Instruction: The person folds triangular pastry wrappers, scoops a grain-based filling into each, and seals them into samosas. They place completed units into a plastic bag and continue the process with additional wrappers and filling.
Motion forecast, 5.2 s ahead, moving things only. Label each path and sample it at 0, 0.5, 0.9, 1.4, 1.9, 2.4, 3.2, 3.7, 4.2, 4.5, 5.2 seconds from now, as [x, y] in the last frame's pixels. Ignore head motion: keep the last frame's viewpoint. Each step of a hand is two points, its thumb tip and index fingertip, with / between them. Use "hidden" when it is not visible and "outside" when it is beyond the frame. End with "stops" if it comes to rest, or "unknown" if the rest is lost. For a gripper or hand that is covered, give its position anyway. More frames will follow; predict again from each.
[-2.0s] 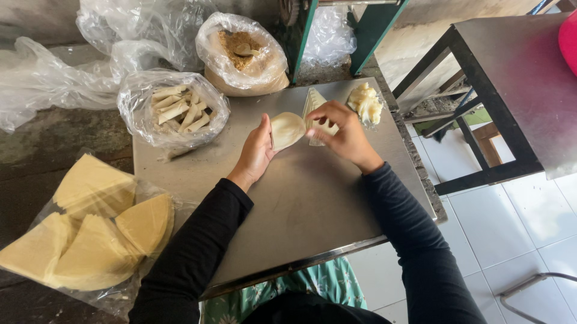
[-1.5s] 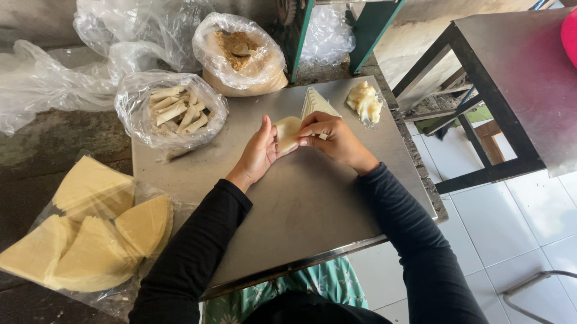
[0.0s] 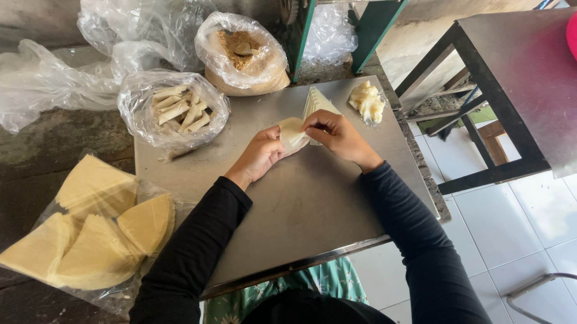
thin triangular pastry wrapper: [293, 133] [315, 107] [323, 121] [321, 118] hidden hidden hidden hidden hidden hidden hidden
thin triangular pastry wrapper: hidden [296, 139] [290, 132] [290, 133] [326, 125] [330, 124] [326, 124] [328, 125] [319, 129] stops
left hand: [285, 144]/[297, 131] [286, 130]/[296, 134] [280, 125]/[292, 119] [281, 126]/[293, 120] [322, 129]/[320, 108] [323, 132]/[318, 112] [324, 139]/[316, 123] [326, 141]/[318, 123] [328, 144]/[317, 129] [264, 223]/[249, 206] [135, 251]/[128, 249]
right hand: [306, 133]/[303, 132] [333, 103]/[327, 97] [332, 124]/[329, 120] [326, 134]/[322, 130] [331, 114]/[330, 115] [334, 111]/[336, 108] [332, 124]/[341, 118] [334, 124]/[340, 118] [330, 114]/[338, 114] [316, 118]/[320, 116] [175, 250]/[154, 241]

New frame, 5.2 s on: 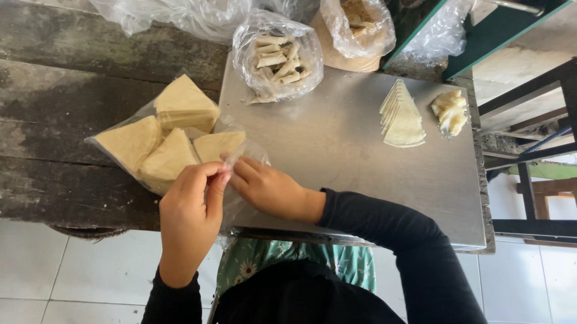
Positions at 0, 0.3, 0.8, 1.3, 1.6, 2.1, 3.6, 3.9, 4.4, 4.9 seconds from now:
clear plastic bag of triangular wrappers: [171, 144] [168, 144] [168, 141] [166, 141] [164, 140] [167, 142] [184, 139] stops
small stack of triangular wrappers: [221, 146] [221, 146] hidden hidden hidden [249, 159] [410, 117] [390, 122] [387, 134] [387, 134]
thin triangular pastry wrapper: hidden hidden hidden hidden hidden [224, 181] [255, 205] [243, 218] [366, 233] [375, 127]
left hand: [226, 173]/[221, 169] [227, 169]/[223, 163] [208, 136]/[205, 132] [214, 139]/[212, 133] [216, 137]/[213, 133] [223, 130]/[221, 125] [230, 199]/[245, 185] [223, 202]/[229, 197] [336, 201]/[338, 194] [374, 92]/[371, 98]
right hand: [241, 188]/[227, 173] [224, 173]/[214, 165] [223, 169]/[222, 167] [225, 171]/[220, 170] [221, 170]/[211, 163] [262, 146]/[262, 139] [427, 101]/[411, 97] [390, 105]/[387, 105] [363, 122]/[351, 121] [386, 123]/[377, 103]

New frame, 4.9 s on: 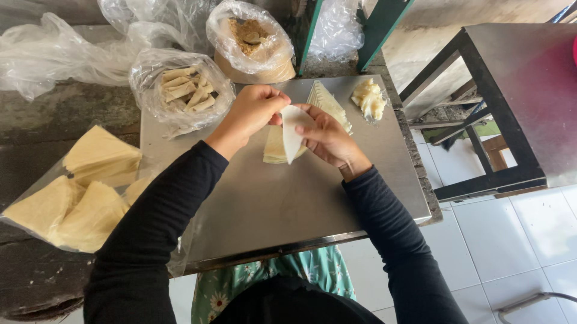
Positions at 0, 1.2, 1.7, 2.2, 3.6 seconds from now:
small stack of triangular wrappers: [279, 146] [279, 146] [279, 146] [281, 135] [275, 129]
thin triangular pastry wrapper: [294, 131] [371, 94] [332, 122] [332, 125] [339, 123]
left hand: [286, 99]/[287, 105] [292, 161]/[290, 151] [282, 159]/[271, 131] [281, 157]/[268, 132] [277, 145]/[282, 138]
right hand: [301, 125]/[292, 108] [379, 92]/[372, 86] [338, 138]/[328, 127] [320, 153]/[321, 132] [288, 127]/[293, 101]

